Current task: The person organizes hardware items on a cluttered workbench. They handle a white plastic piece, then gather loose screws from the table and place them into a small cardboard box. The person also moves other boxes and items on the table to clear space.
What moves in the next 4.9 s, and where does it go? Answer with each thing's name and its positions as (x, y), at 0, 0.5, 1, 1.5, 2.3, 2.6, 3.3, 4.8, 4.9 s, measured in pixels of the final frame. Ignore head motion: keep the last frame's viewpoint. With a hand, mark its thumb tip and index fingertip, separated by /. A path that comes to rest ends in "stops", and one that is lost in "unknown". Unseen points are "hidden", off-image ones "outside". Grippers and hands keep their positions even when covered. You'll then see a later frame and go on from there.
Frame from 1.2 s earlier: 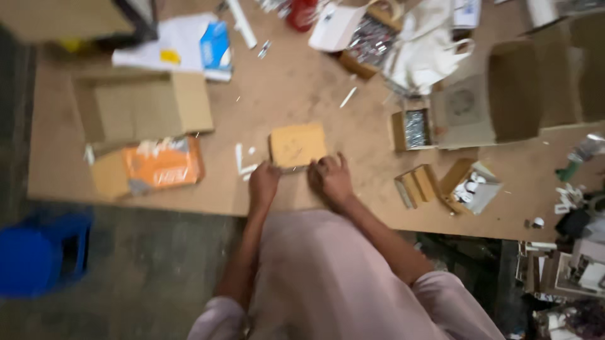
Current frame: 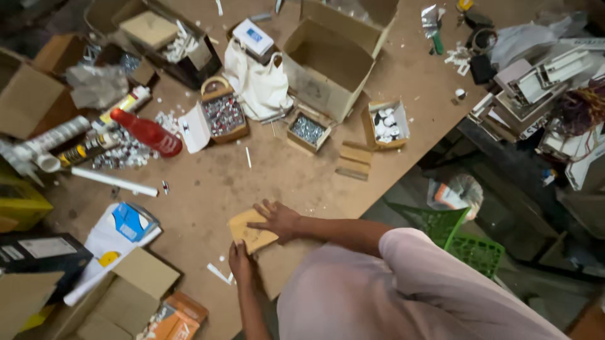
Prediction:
small closed brown cardboard box with handwriting: (251, 229) (259, 204) (318, 164) (314, 173) (310, 172) (314, 170) (327, 169) stops
red plastic bottle: (149, 133) (149, 133) (149, 133) (149, 133) (149, 133) (149, 133) (129, 140) (275, 159) (280, 147)
left hand: (241, 243)/(240, 239) (302, 263)/(304, 260) (305, 258)/(305, 255) (352, 256)/(352, 247) (364, 244)/(360, 237) (340, 266)/(336, 259) (220, 266)/(214, 261) (196, 293)/(193, 287) (191, 292)/(187, 286)
right hand: (280, 241)/(247, 224) (279, 226)/(260, 193) (322, 194)/(320, 153) (317, 200)/(316, 163) (319, 198)/(314, 162) (317, 199)/(317, 160) (120, 161)/(121, 122) (260, 174)/(267, 154) (261, 159)/(268, 142)

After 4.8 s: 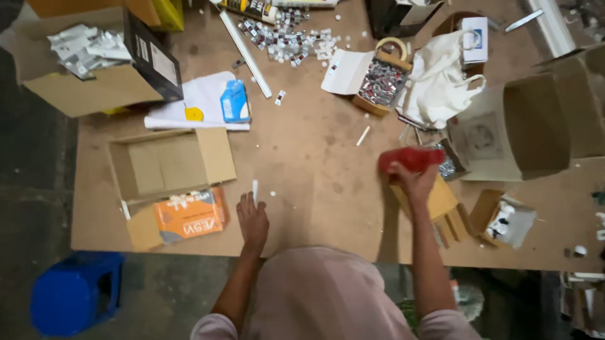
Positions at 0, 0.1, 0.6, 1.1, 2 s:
red plastic bottle: (409, 161) (421, 154) stops
open box of metal hardware with white lid flap: (381, 84) (381, 84) (381, 84) (393, 76) (394, 88)
left hand: (261, 212)/(261, 205) (260, 209)/(259, 201) (326, 129)/(329, 116) (325, 114)/(327, 103) (290, 195)/(287, 181)
right hand: (395, 166)/(414, 155) (405, 155)/(423, 145) (362, 157)/(360, 153) (368, 94)/(375, 88) (353, 106)/(366, 90)

